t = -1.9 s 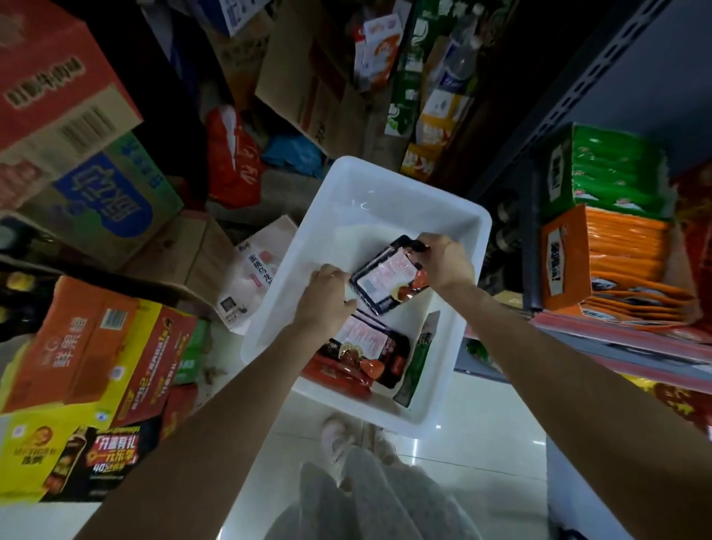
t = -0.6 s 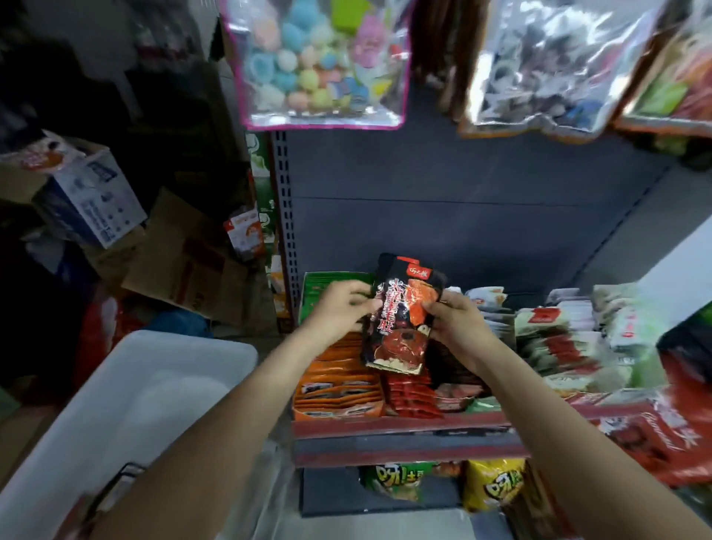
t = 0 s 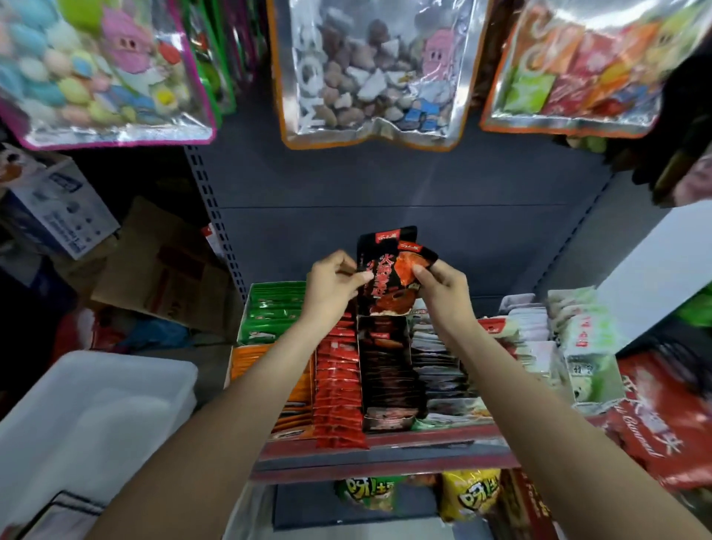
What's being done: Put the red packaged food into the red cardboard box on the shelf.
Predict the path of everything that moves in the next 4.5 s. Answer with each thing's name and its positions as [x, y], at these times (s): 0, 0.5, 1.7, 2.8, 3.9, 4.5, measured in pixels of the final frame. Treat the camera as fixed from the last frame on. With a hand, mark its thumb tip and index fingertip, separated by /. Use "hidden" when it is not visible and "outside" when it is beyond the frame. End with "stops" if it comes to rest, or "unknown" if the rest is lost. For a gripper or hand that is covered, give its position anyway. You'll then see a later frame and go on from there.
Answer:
black and orange snack packets: [392, 273] [397, 306] [362, 319] hidden hidden hidden
black and orange snack packets: [61, 519] [61, 519] [61, 519] [53, 537] [64, 416] [279, 334]
left hand: [369, 274]/[356, 275] [375, 307]/[368, 301] [343, 321]/[345, 303] outside [36, 438]/[42, 426] [263, 331]/[259, 314]
right hand: [414, 266]/[399, 263] [413, 305]/[412, 303] [365, 326]/[361, 310] [64, 534]/[97, 504] [93, 387]/[86, 404] [303, 344]/[292, 331]

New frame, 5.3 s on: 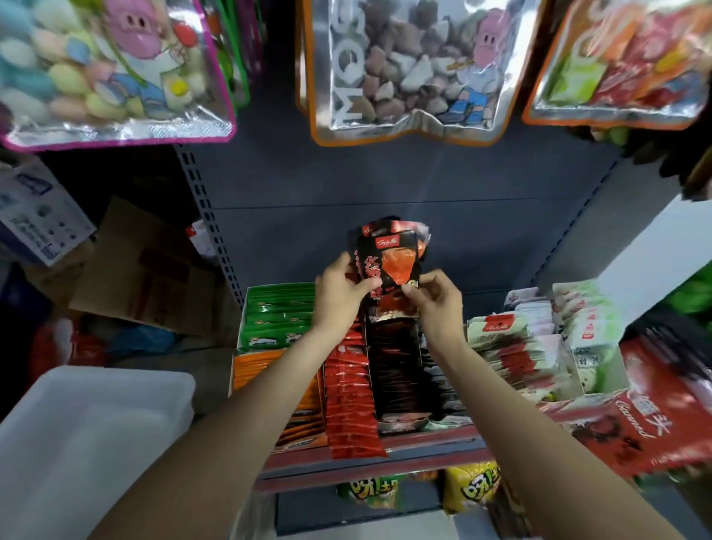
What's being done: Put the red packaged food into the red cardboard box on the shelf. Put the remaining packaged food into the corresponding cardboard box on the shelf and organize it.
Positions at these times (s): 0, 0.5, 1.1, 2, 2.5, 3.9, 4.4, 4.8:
black and orange snack packets: [390, 267] [402, 287] [397, 307] [372, 320] hidden hidden hidden hidden
green and white snack packet: outside outside outside outside outside [67, 505] [83, 483] [82, 479]
left hand: [383, 278]/[365, 261] [385, 302]/[378, 285] [383, 300]/[382, 287] [197, 396]/[201, 383] outside outside/[52, 522] outside/[19, 530] outside
right hand: [404, 289]/[412, 288] [409, 306]/[414, 298] [402, 307]/[407, 289] [224, 397]/[222, 380] outside/[93, 536] outside/[100, 511] [119, 505]/[123, 485] [127, 503]/[132, 463]

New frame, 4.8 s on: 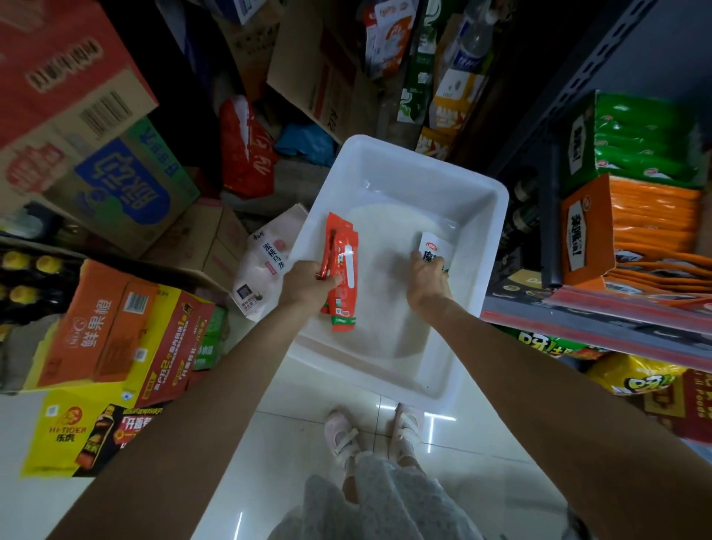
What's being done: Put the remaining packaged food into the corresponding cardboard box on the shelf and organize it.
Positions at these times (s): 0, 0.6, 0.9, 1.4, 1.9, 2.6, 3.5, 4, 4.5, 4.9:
red snack packets: [340, 272] [497, 190] outside outside outside outside outside outside outside outside
green and white snack packet: [434, 254] [533, 218] outside outside outside outside outside outside outside outside
left hand: [341, 272]/[334, 273] [443, 198]/[445, 194] [646, 136]/[629, 137] outside outside/[682, 64] outside [671, 59]/[699, 45] outside outside/[711, 106] outside
right hand: [428, 287]/[420, 255] [515, 224]/[521, 195] outside/[703, 138] outside outside outside outside outside outside outside

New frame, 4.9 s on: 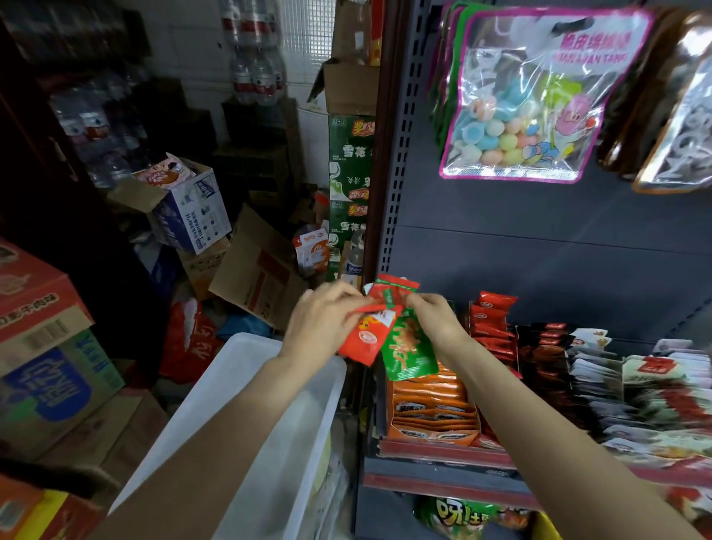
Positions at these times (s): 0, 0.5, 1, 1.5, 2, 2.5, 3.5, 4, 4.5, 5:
red snack packets: [375, 321] [375, 323] [375, 317] [375, 322] [399, 306] [488, 330] [479, 256] [493, 279] [469, 279] [478, 284]
green and white snack packet: [407, 340] [415, 340] [429, 337] [414, 340] [447, 368] [549, 336] [585, 284] [571, 287] [528, 283] [537, 289]
left hand: [361, 314]/[367, 294] [373, 315]/[363, 286] [357, 299]/[347, 300] [374, 301]/[354, 294] [398, 297]/[383, 293] [493, 317]/[496, 280] [493, 265]/[483, 256] [500, 296]/[498, 285] [481, 297]/[471, 274] [489, 283]/[491, 274]
right hand: [399, 294]/[393, 311] [395, 293]/[393, 307] [403, 284]/[406, 301] [394, 289]/[391, 310] [431, 326]/[432, 336] [531, 337]/[530, 324] [585, 290]/[586, 271] [571, 290]/[572, 273] [532, 282]/[529, 262] [542, 286]/[536, 264]

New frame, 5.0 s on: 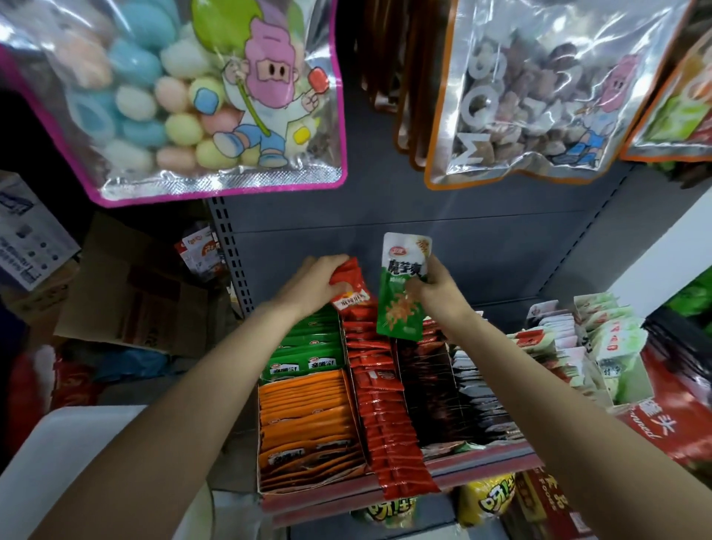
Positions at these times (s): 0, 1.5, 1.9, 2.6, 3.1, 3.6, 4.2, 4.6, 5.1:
red snack packets: [350, 285] [374, 294] [383, 296] [369, 297] stops
green and white snack packet: [404, 286] [441, 275] [435, 274] [529, 284] [638, 301] [574, 327] [492, 363] hidden hidden
box of cream and red snack packets: [537, 349] [537, 349] [537, 349] [537, 349] [537, 349] [537, 349] [537, 349] [537, 349] [543, 386]
left hand: [352, 289]/[354, 276] [377, 300]/[375, 298] [377, 299]/[393, 274] [445, 301]/[447, 277] [597, 412]/[546, 334] [552, 452]/[490, 382] [514, 440]/[484, 383] [546, 402]/[514, 366] [553, 398]/[524, 321]
right hand: [408, 283]/[400, 257] [447, 272]/[445, 245] [440, 270]/[438, 244] [534, 286]/[543, 277] [642, 303]/[648, 297] [580, 329]/[586, 326] [504, 354]/[486, 349] [535, 346]/[512, 338] [573, 348]/[539, 321]

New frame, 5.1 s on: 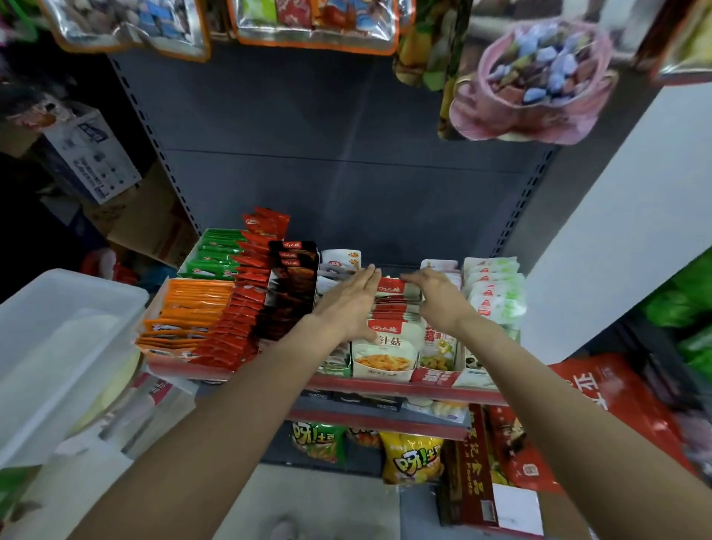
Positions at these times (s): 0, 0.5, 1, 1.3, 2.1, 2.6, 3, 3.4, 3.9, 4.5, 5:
left hand: [381, 335]/[379, 261] [385, 342]/[390, 281] [382, 339]/[390, 286] [380, 347]/[391, 290] [369, 338]/[398, 296] [374, 340]/[388, 323] [366, 339]/[389, 323] [352, 361]/[389, 341] [352, 341]/[389, 289] [373, 352]/[391, 289] [399, 362]/[382, 274]
right hand: [422, 296]/[403, 268] [428, 326]/[415, 287] [398, 357]/[414, 290] [414, 370]/[413, 359] [385, 409]/[377, 355] [412, 345]/[413, 333] [420, 336]/[415, 322] [420, 336]/[410, 333] [410, 362]/[412, 332] [407, 364]/[407, 337] [385, 357]/[422, 287]

